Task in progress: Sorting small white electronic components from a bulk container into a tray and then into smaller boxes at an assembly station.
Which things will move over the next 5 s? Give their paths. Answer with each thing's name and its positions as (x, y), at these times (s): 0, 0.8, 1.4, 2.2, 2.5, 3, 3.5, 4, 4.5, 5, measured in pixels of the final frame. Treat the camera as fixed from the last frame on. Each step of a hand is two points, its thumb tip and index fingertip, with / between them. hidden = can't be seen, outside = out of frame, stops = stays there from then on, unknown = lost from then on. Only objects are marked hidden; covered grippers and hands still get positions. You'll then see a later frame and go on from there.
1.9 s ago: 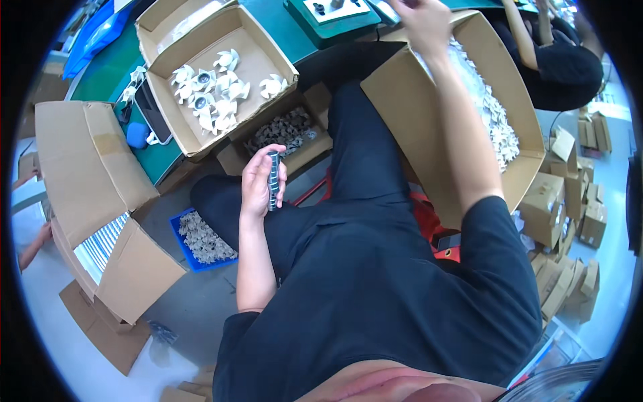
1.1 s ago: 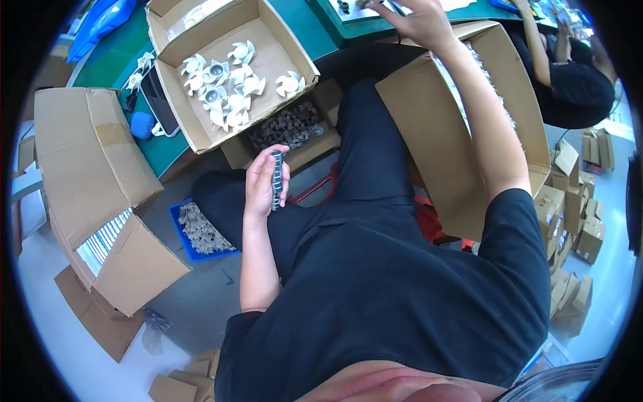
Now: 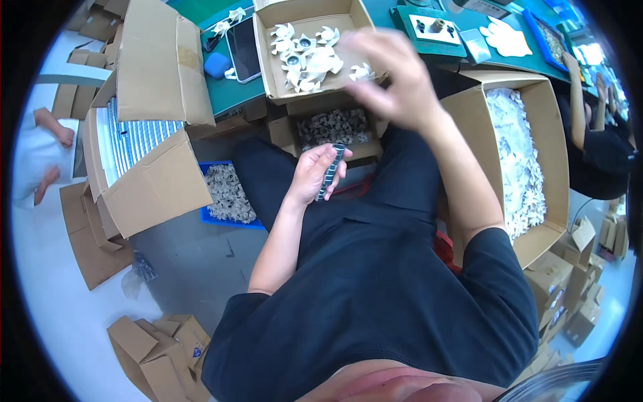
stack of metal rings: (331, 172) (353, 110) (356, 145) (356, 160) (341, 158) (338, 158) (338, 149) (343, 149) (357, 146) (357, 148)
white plastic fan impeller: (412, 35) (339, 62) stops
white plastic fan impeller: hidden hidden hidden (508, 206) (516, 198) (447, 15) (438, 13) (451, 23) (470, 20) hidden
left hand: (329, 149)/(347, 154) (356, 80)/(368, 87) (361, 120)/(369, 130) (365, 138)/(369, 147) (351, 137)/(356, 145) (345, 134)/(350, 143) (346, 128)/(351, 137) (352, 126)/(356, 135) (366, 124)/(369, 137) (358, 119)/(370, 135)
right hand: (354, 82)/(352, 46) (439, 18)/(446, 16) (536, 130)/(536, 131) (506, 209)/(509, 203) (516, 197)/(520, 197) (446, 16)/(452, 13) (436, 19)/(438, 9) (468, 18)/(465, 15) (463, 23)/(470, 10) (398, 41)/outside

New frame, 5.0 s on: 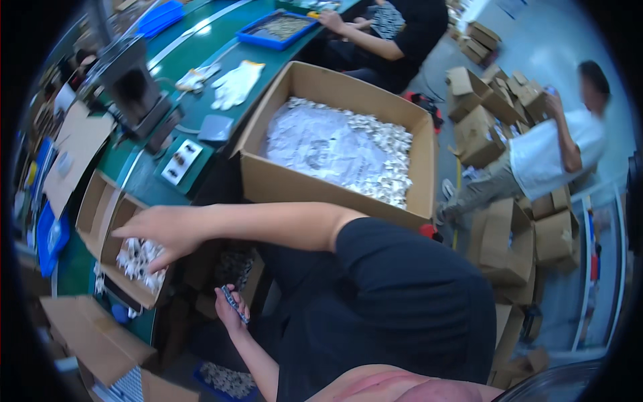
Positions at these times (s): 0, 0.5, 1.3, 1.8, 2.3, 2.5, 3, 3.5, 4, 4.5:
stack of metal rings: (234, 305) (227, 310) (266, 312) (271, 311) (263, 315) (261, 314) (255, 316) (257, 306) (263, 301) (262, 311)
white plastic fan impeller: hidden hidden hidden hidden (347, 157) (208, 145) (165, 178) stops
small metal ring: hidden (194, 252) (168, 186) stops
left hand: (214, 290)/(232, 288) (207, 292)/(228, 290) (254, 294)/(268, 297) (268, 292)/(275, 300) (257, 297)/(266, 304) (254, 291)/(263, 299) (244, 295)/(255, 300) (248, 286)/(258, 292) (257, 281)/(265, 289) (253, 291)/(261, 298)
right hand: (149, 271)/(121, 239) (200, 259)/(194, 249) (217, 150)/(222, 140) (386, 207)/(386, 201) (352, 158)/(352, 156) (211, 144)/(222, 136) (169, 178)/(162, 172) (175, 179)/(161, 179) (175, 177)/(161, 177) (173, 182)/(162, 182)

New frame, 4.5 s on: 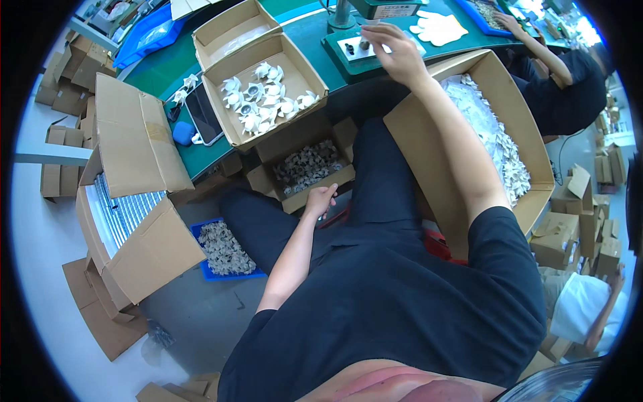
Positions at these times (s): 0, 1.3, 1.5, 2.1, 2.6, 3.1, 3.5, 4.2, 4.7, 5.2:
stack of metal rings: (328, 206) (328, 228) (320, 224) (324, 195) (338, 213) (336, 207) hidden hidden hidden hidden
white plastic fan impeller: (370, 32) (375, 49) (284, 72) hidden hidden hidden hidden hidden hidden hidden
white plastic fan impeller: hidden hidden hidden hidden hidden hidden (493, 204) (429, 45) (362, 32) (365, 37)
small metal ring: hidden hidden hidden (375, 57) (369, 34) (365, 38) (365, 38) (365, 38) (365, 38) hidden
left hand: (335, 184)/(335, 195) (322, 207)/(337, 216) (320, 204)/(333, 215) (322, 164)/(337, 185) (346, 191)/(347, 208) (349, 190)/(345, 205) (345, 191)/(341, 206) (342, 198)/(338, 212) (331, 195)/(328, 209) (338, 192)/(334, 206)
right hand: (375, 40)/(363, 32) (370, 51)/(379, 33) (305, 82)/(304, 52) (370, 67)/(373, 56) (382, 35)/(391, 29) (493, 205)/(498, 199) (492, 209)/(496, 202) (428, 48)/(435, 41) (361, 37)/(361, 24) (363, 43)/(355, 33)

